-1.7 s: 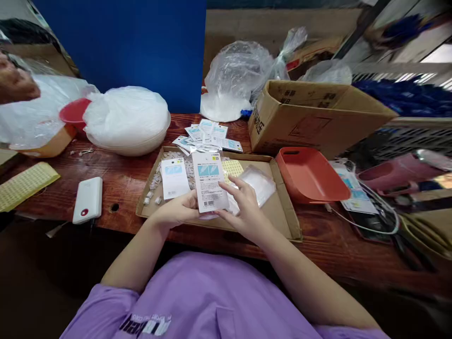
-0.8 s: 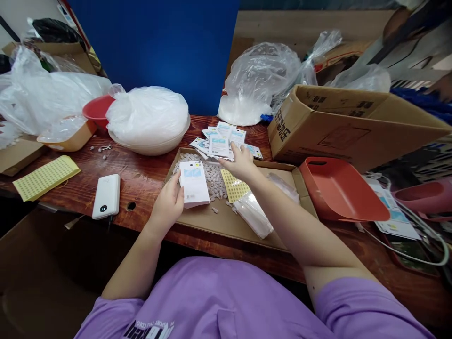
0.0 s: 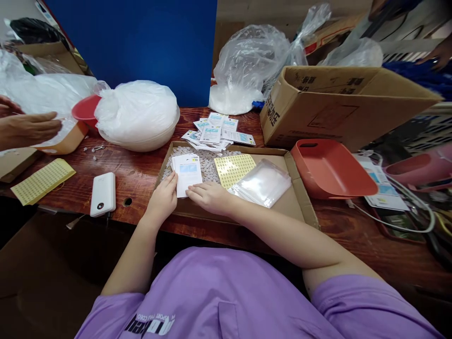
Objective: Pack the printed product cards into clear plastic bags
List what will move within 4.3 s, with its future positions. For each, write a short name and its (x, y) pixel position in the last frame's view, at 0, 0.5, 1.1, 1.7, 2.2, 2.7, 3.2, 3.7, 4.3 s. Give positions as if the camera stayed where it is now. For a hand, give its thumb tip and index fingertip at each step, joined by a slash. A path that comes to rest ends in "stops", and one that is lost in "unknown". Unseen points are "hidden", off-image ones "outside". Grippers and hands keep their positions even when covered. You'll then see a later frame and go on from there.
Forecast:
white and blue product card: (189, 175) (189, 176) (270, 172) (321, 217) (309, 210) (275, 226) (268, 204) (248, 185) (234, 179)
clear plastic bag: hidden hidden hidden (257, 184) (251, 182) (254, 169) (252, 177) (242, 177) (233, 173)
left hand: (174, 188)/(180, 175) (170, 190)/(180, 174) (213, 184)/(218, 179) (259, 185)/(244, 172) (253, 171)/(251, 168) (268, 174)/(261, 174) (267, 186)/(268, 182) (247, 214)/(265, 191) (231, 213)/(243, 184)
right hand: (193, 196)/(188, 195) (197, 196)/(191, 181) (272, 180)/(264, 169) (334, 238)/(335, 229) (324, 231)/(327, 222) (310, 258)/(308, 251) (290, 236)/(281, 225) (266, 220)/(249, 203) (245, 214)/(230, 203)

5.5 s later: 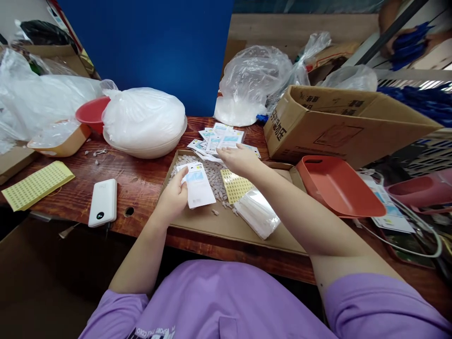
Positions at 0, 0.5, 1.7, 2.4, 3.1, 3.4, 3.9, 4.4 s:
white and blue product card: (197, 185) (199, 187) (276, 221) (280, 239) (261, 237) (272, 226) (265, 238) (270, 242)
clear plastic bag: hidden hidden (278, 191) (271, 189) (265, 172) (251, 174) (249, 172) (242, 167)
left hand: (189, 185)/(189, 167) (181, 200)/(189, 182) (266, 189)/(269, 183) (265, 183)/(268, 183) (259, 182)/(257, 179) (257, 182)/(258, 184) (252, 183)/(258, 179) (250, 183)/(255, 178)
right hand: (222, 158)/(216, 152) (206, 209)/(197, 200) (301, 250)/(286, 236) (311, 272)/(306, 265) (299, 279)/(286, 273) (301, 263)/(291, 258) (304, 276)/(294, 272) (312, 279)/(304, 276)

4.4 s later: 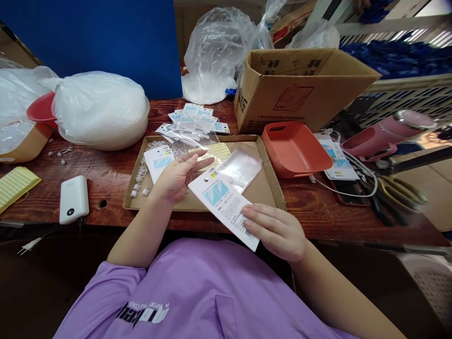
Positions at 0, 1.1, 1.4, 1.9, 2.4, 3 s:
white and blue product card: (225, 207) (224, 187) (215, 189) (218, 210) (220, 208) (217, 194)
clear plastic bag: (191, 143) (171, 138) (166, 144) (173, 144) (177, 151) (183, 144)
left hand: (199, 157)/(206, 152) (190, 158)/(199, 156) (187, 158)/(198, 155) (181, 165)/(195, 158) (179, 168)/(194, 161) (187, 173)/(203, 167)
right hand: (253, 229)/(241, 226) (245, 213)/(231, 208) (236, 216)/(221, 212) (253, 226)/(241, 223) (250, 222)/(240, 220) (246, 214)/(234, 210)

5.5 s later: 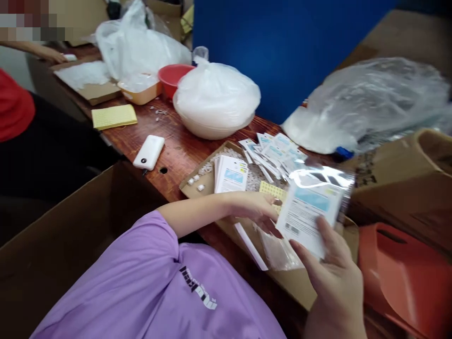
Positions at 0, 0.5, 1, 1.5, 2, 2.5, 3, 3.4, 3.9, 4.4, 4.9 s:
white and blue product card: hidden (329, 226) (310, 207) (311, 193) (299, 198) (281, 158) (285, 152) stops
clear plastic bag: hidden (336, 219) (311, 203) (312, 191) (301, 197) (282, 156) (286, 150) stops
clear plastic bag: (267, 240) (264, 235) (301, 254) (306, 257) (289, 249) (269, 242) (224, 140) (235, 139) (306, 148) (377, 196) (393, 234)
white and blue product card: (232, 178) (232, 178) (232, 178) (232, 178) (232, 178) (232, 178) (236, 179) (241, 179) (393, 292) (404, 315) (409, 280)
left hand: (290, 231)/(300, 218) (300, 222)/(315, 192) (316, 236)/(324, 231) (313, 242)/(319, 236) (298, 238)/(311, 232) (272, 220)/(271, 207) (219, 138)/(217, 129) (225, 139)/(228, 130) (284, 152)/(299, 142) (331, 182)/(349, 174) (339, 210)/(360, 207)

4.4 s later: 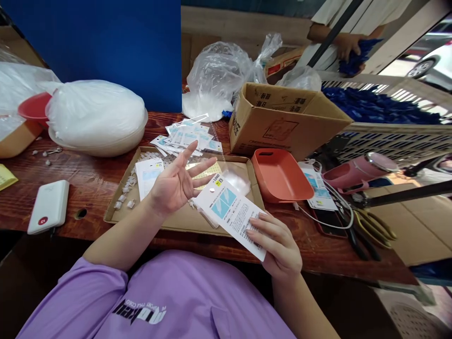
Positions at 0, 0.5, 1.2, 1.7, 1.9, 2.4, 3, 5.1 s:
clear plastic bag: (199, 151) (209, 171) (199, 176) (194, 179) (188, 176) (164, 141) (164, 141) hidden
white and blue product card: (232, 215) (220, 195) (205, 192) (195, 183) (189, 178) (162, 143) (162, 143) hidden
white and blue product card: (150, 177) (150, 177) (150, 177) (150, 177) (150, 177) (150, 177) (153, 189) hidden
left hand: (185, 153)/(197, 141) (202, 168)/(211, 159) (197, 169)/(213, 170) (194, 178)/(207, 179) (193, 184)/(204, 182) (149, 171)/(142, 161) (157, 158)/(163, 154) (192, 176)/(193, 173)
right hand: (256, 239)/(248, 232) (231, 224)/(217, 215) (216, 218)/(201, 209) (205, 208)/(207, 182) (196, 203)/(201, 175) (170, 167)/(176, 154) (158, 214)/(154, 197) unknown

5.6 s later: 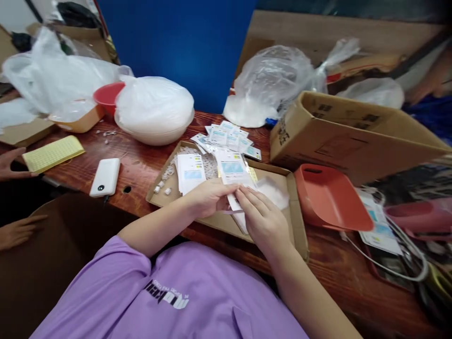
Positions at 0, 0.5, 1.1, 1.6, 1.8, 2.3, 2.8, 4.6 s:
white and blue product card: (234, 176) (230, 172) (207, 151) (228, 136) stops
clear plastic bag: (232, 169) (229, 170) (208, 150) (228, 135) stops
white and blue product card: (191, 173) (191, 173) (191, 173) (191, 173) (190, 178) (189, 178) (183, 188) (294, 217)
left hand: (240, 185)/(248, 183) (231, 206)/(243, 184) (210, 180)/(215, 155) (180, 174)/(186, 166) (182, 175)/(187, 167) (178, 166)/(181, 163) (97, 213)/(94, 223) (207, 196)/(201, 204)
right hand: (244, 209)/(235, 191) (228, 199)/(227, 181) (207, 168)/(204, 161) (199, 197)/(196, 173) (199, 205)/(195, 194) (198, 202)/(196, 187) (198, 206)/(197, 189) (269, 231)/(255, 218)

